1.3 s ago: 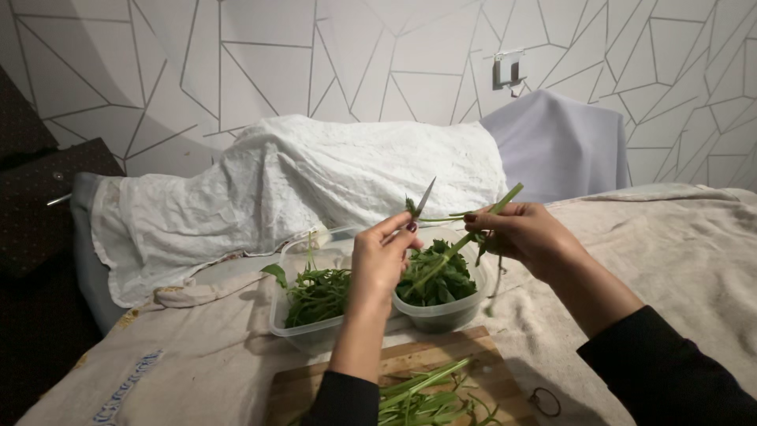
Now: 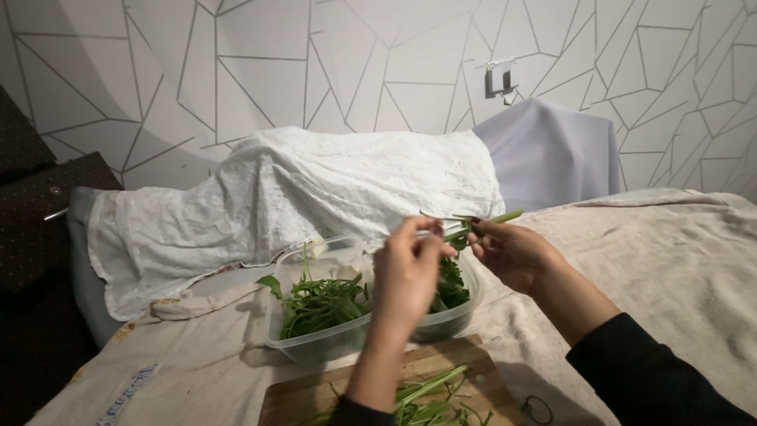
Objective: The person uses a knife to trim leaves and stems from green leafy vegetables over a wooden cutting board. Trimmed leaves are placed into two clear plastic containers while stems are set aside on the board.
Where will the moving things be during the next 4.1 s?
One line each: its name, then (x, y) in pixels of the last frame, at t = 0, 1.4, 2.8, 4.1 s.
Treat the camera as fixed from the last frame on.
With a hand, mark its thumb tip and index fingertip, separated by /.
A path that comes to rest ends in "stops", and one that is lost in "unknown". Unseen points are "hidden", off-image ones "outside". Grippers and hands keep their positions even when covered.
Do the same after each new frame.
red-handled paring knife: (416, 240) hidden (393, 323) (368, 241)
branching green vegetable sprig: (473, 228) (461, 200) (402, 227) (438, 226)
left hand: (435, 236)/(442, 233) (375, 263)/(376, 248) (411, 256)/(420, 278) (369, 240)/(372, 239)
right hand: (481, 223)/(472, 226) (491, 222)/(484, 221) (434, 258)/(429, 250) (472, 240)/(469, 236)

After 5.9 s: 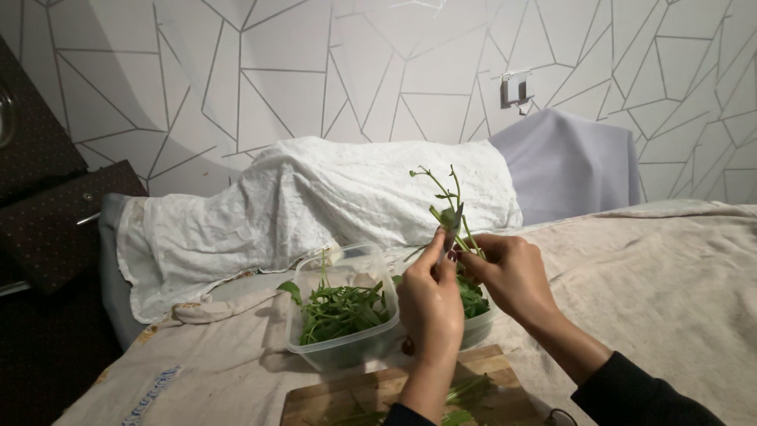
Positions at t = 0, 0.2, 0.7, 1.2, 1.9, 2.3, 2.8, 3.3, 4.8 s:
red-handled paring knife: (442, 258) (437, 258) (428, 274) (427, 267) (422, 264) (431, 291) (402, 283) (409, 302) (418, 270)
branching green vegetable sprig: (459, 231) (459, 230) (489, 244) (476, 248) (456, 277) (463, 258) (486, 245) (463, 263) (476, 255)
left hand: (446, 260)/(439, 234) (445, 254)/(437, 221) (426, 275)/(427, 278) (422, 263)/(426, 274) (432, 266)/(434, 284) (430, 250)/(439, 283) (419, 287)/(398, 287) (411, 259)/(422, 289) (438, 263)/(428, 275)
right hand: (465, 255)/(463, 252) (466, 253)/(465, 251) (505, 259)/(507, 250) (494, 261)/(495, 253) (473, 277)/(468, 282) (470, 256)/(468, 256) (505, 256)/(507, 247) (478, 263)/(476, 263) (487, 265)/(479, 276)

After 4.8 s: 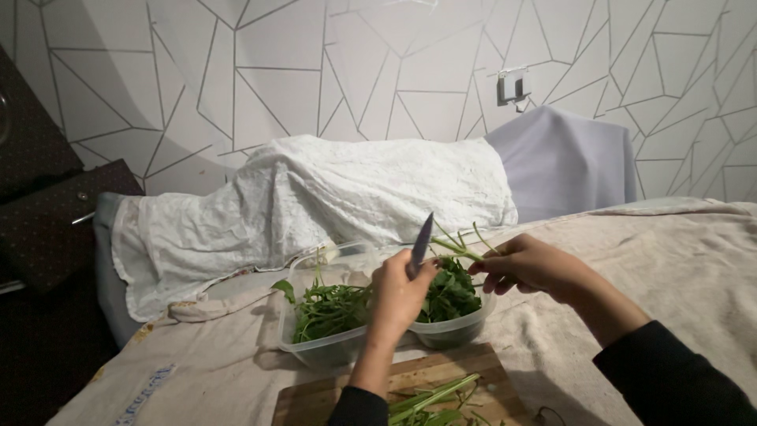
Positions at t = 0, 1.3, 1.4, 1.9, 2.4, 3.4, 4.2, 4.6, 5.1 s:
red-handled paring knife: (413, 270) (424, 259) (431, 258) (441, 302) (380, 326) (270, 368) (275, 376) (283, 363) (334, 323)
branching green vegetable sprig: (471, 254) (467, 258) (466, 259) (502, 239) (529, 197) hidden hidden hidden hidden
curved leafy green sprig: hidden hidden hidden hidden hidden hidden (356, 228) (356, 235) (375, 235)
left hand: (432, 263)/(422, 275) (439, 249)/(430, 274) (438, 254)/(438, 286) (463, 269)/(451, 303) (397, 278)/(391, 260) (264, 349)/(262, 325) (264, 349)/(269, 319) (287, 335)/(291, 318) (326, 263)/(324, 270)
right hand: (481, 264)/(474, 275) (476, 264)/(469, 276) (477, 264)/(469, 276) (504, 251)/(505, 254) (539, 213)/(534, 221) outside/(364, 392) (371, 230)/(365, 236) (391, 235)/(384, 241) (423, 247)/(410, 249)

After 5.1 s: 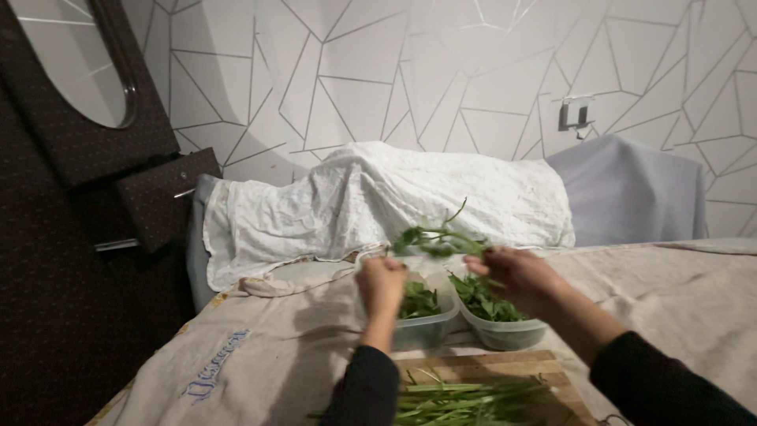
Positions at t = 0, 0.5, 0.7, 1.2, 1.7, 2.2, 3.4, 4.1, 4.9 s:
red-handled paring knife: (405, 314) (458, 283) (480, 270) (503, 279) (503, 277) (503, 276) (496, 282) stops
curved leafy green sprig: (445, 240) (545, 241) (552, 241) (532, 231) (530, 237) (530, 232) (525, 238) (517, 240) (514, 239)
left hand: (394, 261)/(391, 268) (414, 243)/(416, 261) (502, 254)/(511, 275) (519, 274)/(514, 255) (516, 272)/(510, 242) (515, 274)/(512, 250) (505, 284)/(510, 265) (499, 274)/(495, 258) (497, 275)/(505, 257)
right hand: (491, 256)/(476, 256) (561, 276)/(555, 278) (558, 281)/(564, 290) (537, 266)/(535, 261) (531, 264)/(535, 255) (530, 266)/(533, 254) (528, 267)/(535, 260) (529, 264)/(539, 257) (533, 262)/(531, 256)

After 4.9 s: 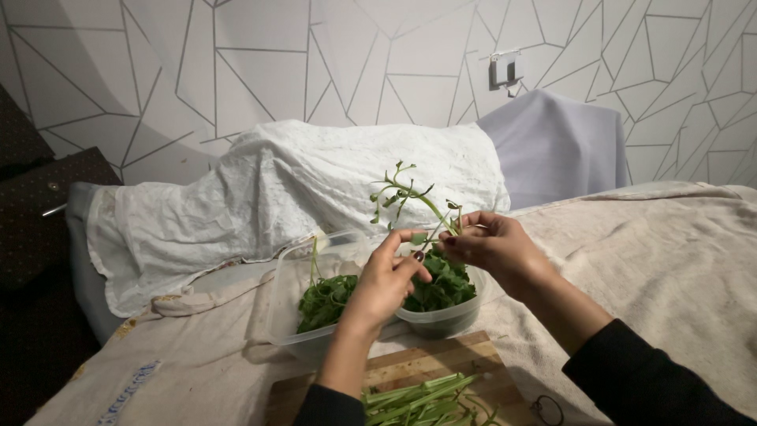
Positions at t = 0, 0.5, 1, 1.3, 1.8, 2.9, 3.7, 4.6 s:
red-handled paring knife: (416, 260) (400, 285) (405, 283) (404, 268) (400, 278) (407, 266) (415, 244) (396, 267)
curved leafy green sprig: (435, 213) (440, 220) (438, 229) (436, 231) (436, 246) (436, 233) (456, 253) (471, 258)
left hand: (418, 257)/(426, 235) (407, 257)/(411, 238) (408, 257)/(415, 244) (409, 260)/(414, 244) (410, 263)/(407, 251) (429, 264)/(431, 246) (430, 241)/(424, 209) (397, 256)/(392, 243)
right hand: (457, 236)/(456, 229) (455, 243)/(459, 233) (458, 244)/(459, 243) (457, 246)/(455, 245) (449, 269)/(451, 260) (452, 246)/(447, 240) (446, 234)/(439, 236) (460, 240)/(457, 236)

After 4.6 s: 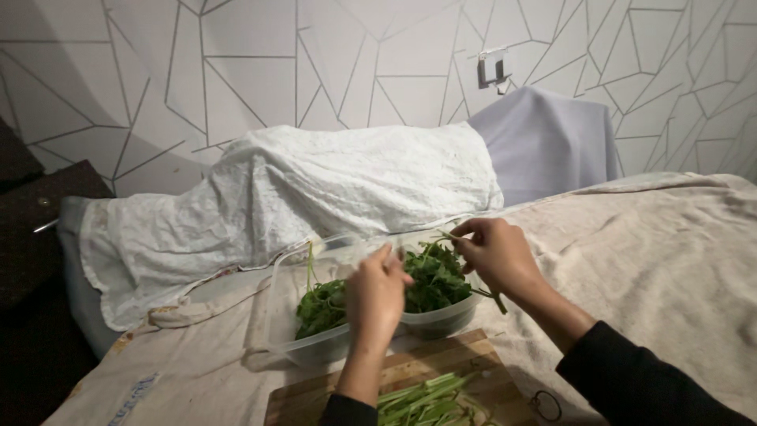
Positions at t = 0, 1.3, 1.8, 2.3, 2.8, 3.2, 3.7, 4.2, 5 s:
red-handled paring knife: (395, 270) (404, 278) (403, 280) (427, 263) (425, 264) (413, 282) (421, 286) (416, 273) (430, 299)
curved leafy green sprig: (468, 259) (466, 276) (472, 264) (465, 252) (466, 250) (472, 263) (481, 275) (494, 248) (492, 226)
left hand: (395, 260)/(390, 247) (413, 272)/(416, 250) (415, 263)/(408, 245) (444, 246)/(454, 246) (434, 251)/(431, 227) (431, 262)/(437, 244) (427, 273)/(437, 254) (416, 278)/(401, 266) (439, 262)/(472, 274)
right hand: (457, 242)/(454, 238) (455, 261)/(456, 262) (463, 246)/(462, 251) (462, 240)/(450, 252) (456, 235)/(454, 247) (462, 247)/(462, 250) (463, 257)/(466, 254) (471, 231)/(464, 234) (488, 204)/(478, 209)

